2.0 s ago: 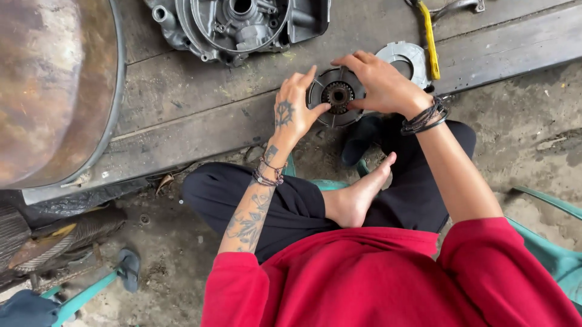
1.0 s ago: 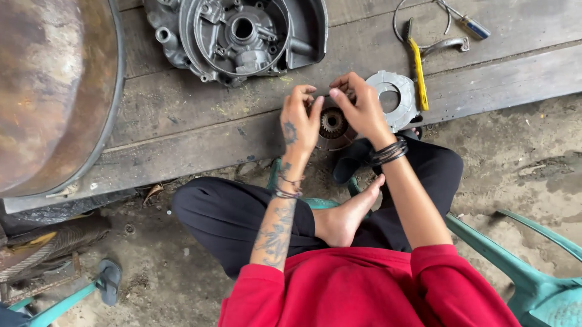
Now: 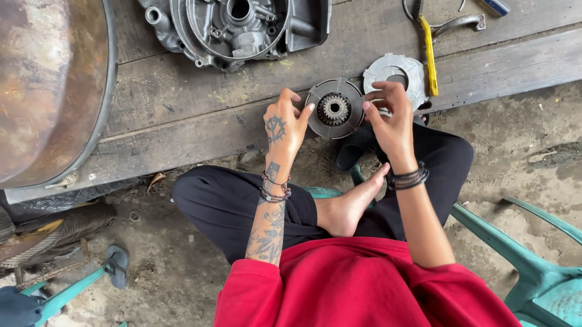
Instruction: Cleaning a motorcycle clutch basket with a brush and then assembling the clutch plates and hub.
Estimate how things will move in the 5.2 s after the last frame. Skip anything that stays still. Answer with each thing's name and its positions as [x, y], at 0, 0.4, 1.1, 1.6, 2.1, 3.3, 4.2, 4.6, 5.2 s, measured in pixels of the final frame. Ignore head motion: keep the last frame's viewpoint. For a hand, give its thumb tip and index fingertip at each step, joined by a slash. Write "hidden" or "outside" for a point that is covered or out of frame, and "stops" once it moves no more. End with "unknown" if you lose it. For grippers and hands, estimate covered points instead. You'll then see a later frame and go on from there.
smooth steel clutch plate with tabs: [335, 108] [335, 109] [334, 111] [339, 108] [489, 58] [495, 59] stops
grey tabbed clutch friction plate: [394, 81] [394, 81] [394, 81] [394, 81] [393, 81] [344, 114] [343, 112] [337, 112] [337, 112]
left hand: [311, 107]/[298, 102] [311, 109]/[301, 101] [309, 119]/[296, 104] [309, 115]/[299, 101] [405, 103]/[404, 55] [346, 140]/[368, 79] [344, 142]/[362, 90] [342, 134]/[354, 91] [332, 121]/[339, 94]
right hand: [367, 103]/[375, 88] [361, 128]/[374, 114] [356, 110]/[369, 90] [369, 97]/[369, 90] [508, 76]/[516, 74] [442, 145]/[439, 135] [428, 151]/[424, 144] [422, 150]/[419, 143] [402, 112]/[409, 93]

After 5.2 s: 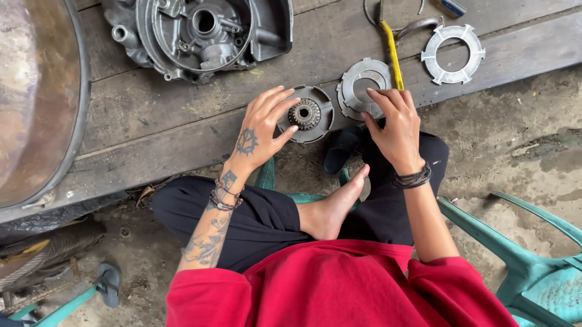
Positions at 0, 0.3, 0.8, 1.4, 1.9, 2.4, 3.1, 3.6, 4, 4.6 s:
grey tabbed clutch friction plate: [367, 86] [364, 87] [309, 117] [304, 120] [304, 120] [303, 117] [304, 117] stops
left hand: [296, 125]/[299, 99] [271, 133]/[268, 113] [268, 138]/[262, 117] [278, 134]/[272, 115] [282, 130]/[270, 118] [281, 128]/[277, 133] [282, 128]/[277, 133] [282, 129]/[277, 132] [284, 129]/[278, 132] [288, 131]/[284, 131]
right hand: [364, 112]/[368, 93] [354, 113]/[359, 105] [304, 148]/[307, 136] [289, 148]/[296, 139] [289, 147]/[295, 136] [295, 145]/[294, 135] [297, 145]/[297, 133] [298, 144]/[298, 133] [298, 144]/[297, 135] [303, 155]/[296, 86]

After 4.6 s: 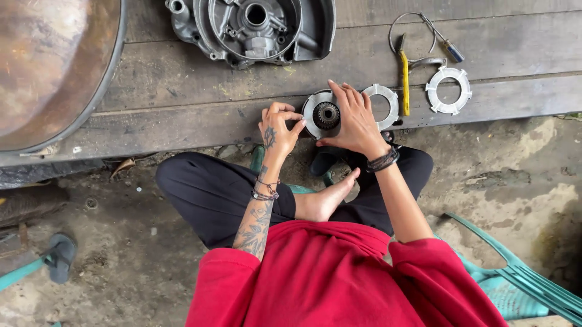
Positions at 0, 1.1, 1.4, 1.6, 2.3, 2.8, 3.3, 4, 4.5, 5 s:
grey tabbed clutch friction plate: [378, 106] [378, 106] [378, 106] [378, 106] [378, 106] [378, 106] [378, 106] [374, 107] [380, 101] [396, 97]
left hand: [306, 122]/[301, 121] [303, 119]/[300, 120] [301, 118]/[298, 119] [300, 117]/[297, 120] [301, 118]/[296, 121] [302, 119]/[298, 122] [300, 120]/[297, 122] [335, 128]/[331, 87] [340, 133]/[340, 84] [355, 115]/[352, 87]
right hand: [318, 146]/[330, 82] [315, 143]/[327, 93] [313, 141]/[328, 95] [312, 141]/[329, 95] [316, 143]/[329, 95] [318, 140]/[327, 92] [317, 140]/[327, 93] [367, 130]/[386, 94] [379, 131]/[390, 77] [383, 128]/[411, 86]

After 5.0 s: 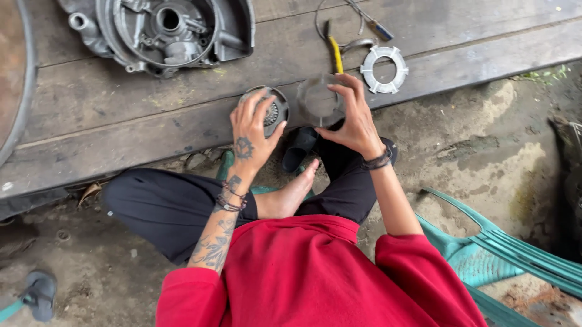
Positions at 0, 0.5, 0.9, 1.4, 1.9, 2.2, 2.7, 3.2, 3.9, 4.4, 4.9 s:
grey tabbed clutch friction plate: [321, 100] [282, 159] [264, 133] [256, 123] [255, 121] [252, 120] [254, 120] [254, 121] [255, 117] [259, 107] [259, 107]
left hand: [287, 124]/[276, 99] [263, 162]/[259, 147] [246, 139]/[243, 127] [239, 125]/[239, 115] [238, 127]/[231, 115] [237, 125]/[229, 113] [237, 122]/[228, 111] [238, 123]/[226, 111] [243, 127]/[227, 113] [279, 150]/[260, 88] [274, 135]/[251, 85]
right hand: [317, 131]/[329, 87] [276, 184]/[294, 140] [264, 162]/[284, 118] [258, 149]/[276, 107] [262, 148]/[276, 107] [261, 145]/[273, 106] [259, 148]/[267, 104] [259, 153]/[261, 101] [261, 153]/[263, 93] [341, 116]/[360, 93] [370, 93]/[379, 70]

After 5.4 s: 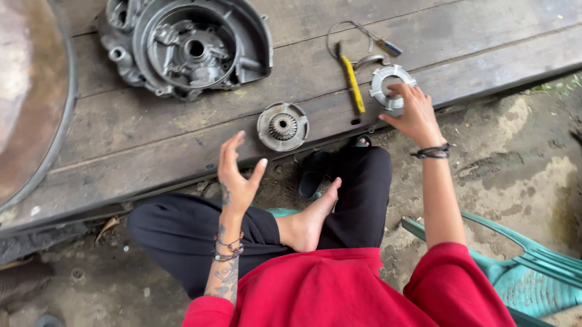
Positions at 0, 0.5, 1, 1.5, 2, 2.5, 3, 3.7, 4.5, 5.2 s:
smooth steel clutch plate with tabs: [393, 88] [387, 87] [413, 91] [414, 94] [336, 122] [281, 132] [279, 132] [276, 129] stops
left hand: [265, 158]/[243, 131] [267, 170]/[259, 155] [264, 173]/[261, 160] [264, 169]/[261, 158] [277, 161]/[266, 145] [282, 156]/[256, 126] [280, 154]/[255, 123] [284, 149]/[254, 130] [286, 150]/[255, 134] [281, 148]/[257, 134]
right hand: [384, 118]/[389, 87] [381, 122]/[382, 98] [435, 95]/[436, 93] [438, 96]/[438, 94] [369, 120]/[368, 117] [310, 132]/[312, 122] [303, 139]/[306, 124] [291, 139]/[295, 114] [287, 154]/[294, 116] [290, 129]/[288, 102]

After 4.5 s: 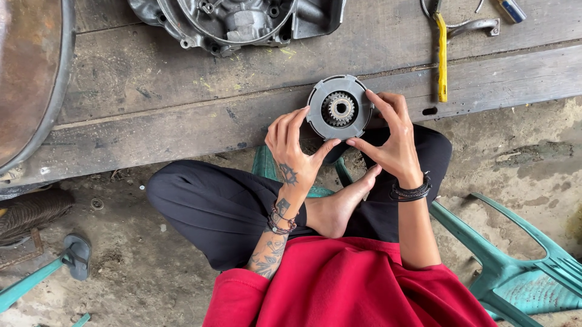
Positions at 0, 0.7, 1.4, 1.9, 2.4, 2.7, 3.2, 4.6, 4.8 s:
left hand: [344, 136]/[310, 108] [338, 132]/[312, 108] [304, 120]/[298, 108] [301, 116]/[298, 98] [301, 115]/[291, 91] [300, 115]/[284, 88] [300, 114]/[286, 87] [303, 110]/[298, 94] [300, 111]/[297, 84]
right hand: [343, 140]/[366, 91] [359, 113]/[370, 76] [348, 87]/[345, 75] [346, 85]/[344, 66] [346, 86]/[344, 70] [347, 87]/[344, 71] [321, 89]/[309, 83] [320, 76]/[321, 71] [328, 81]/[326, 72]

